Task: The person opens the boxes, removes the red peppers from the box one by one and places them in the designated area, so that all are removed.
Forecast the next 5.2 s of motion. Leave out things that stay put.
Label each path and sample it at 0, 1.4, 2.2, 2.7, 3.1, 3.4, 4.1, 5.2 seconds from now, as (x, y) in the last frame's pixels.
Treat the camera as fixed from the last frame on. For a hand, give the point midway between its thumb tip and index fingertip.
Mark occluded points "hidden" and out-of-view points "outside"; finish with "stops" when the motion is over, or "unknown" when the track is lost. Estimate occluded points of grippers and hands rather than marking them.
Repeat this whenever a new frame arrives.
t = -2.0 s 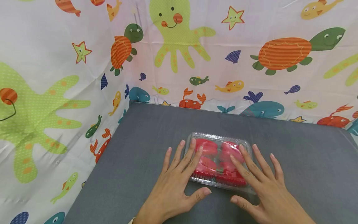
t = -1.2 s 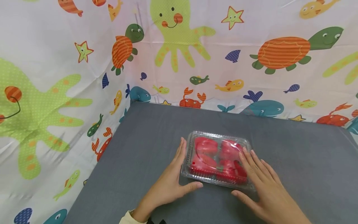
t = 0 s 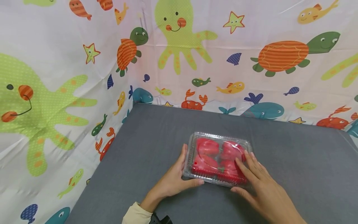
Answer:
clear plastic clamshell box: (220, 160) (220, 158) (220, 158) (220, 157) (220, 156) (220, 155) (221, 155) (224, 151)
right hand: (233, 174) (235, 176) (237, 179) (239, 189) (242, 184) (243, 182) (248, 160) (262, 129)

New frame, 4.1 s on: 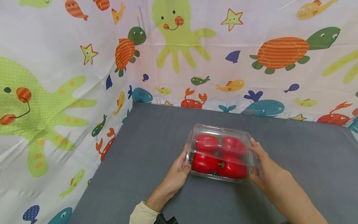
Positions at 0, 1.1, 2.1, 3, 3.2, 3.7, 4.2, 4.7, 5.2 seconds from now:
clear plastic clamshell box: (221, 154) (223, 150) (224, 146) (224, 144) (224, 144) (224, 144) (223, 144) (222, 145) (222, 147)
right hand: (248, 159) (261, 127) (259, 119) (253, 121) (252, 122) (250, 124) (247, 126) (246, 128) (245, 131)

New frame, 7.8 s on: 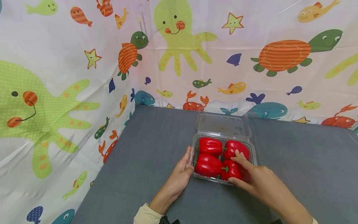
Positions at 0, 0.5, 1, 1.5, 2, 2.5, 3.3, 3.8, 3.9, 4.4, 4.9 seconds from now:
red bell pepper: (236, 172) (236, 172) (236, 171) (235, 171) (235, 171) (236, 170) (237, 169) (243, 167) (245, 167) (255, 160) (264, 155)
right hand: (230, 169) (232, 170) (232, 169) (232, 171) (234, 169) (235, 169) (239, 167) (244, 168) (245, 167) (255, 160) (264, 154)

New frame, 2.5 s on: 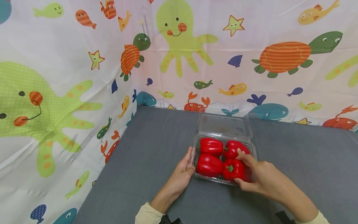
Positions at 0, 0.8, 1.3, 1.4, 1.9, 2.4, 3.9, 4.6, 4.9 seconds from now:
red bell pepper: (237, 170) (239, 169) (244, 168) (247, 167) (256, 161) (265, 155) (274, 149) stops
right hand: (236, 169) (240, 168) (245, 168) (246, 167) (256, 160) (264, 155) (269, 149) (266, 148) (265, 147)

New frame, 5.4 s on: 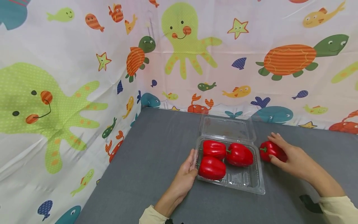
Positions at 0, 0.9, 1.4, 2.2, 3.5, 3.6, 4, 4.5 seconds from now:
right hand: (268, 148) (249, 149) (237, 153) (237, 153) (238, 157) stops

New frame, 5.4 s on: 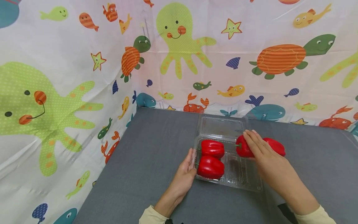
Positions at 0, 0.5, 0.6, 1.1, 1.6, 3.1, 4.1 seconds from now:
red bell pepper: (249, 146) (255, 145) (256, 145) (264, 144) (270, 145) (300, 150) (303, 155)
right hand: (248, 151) (254, 149) (256, 149) (265, 147) (274, 147) (302, 150) (304, 155)

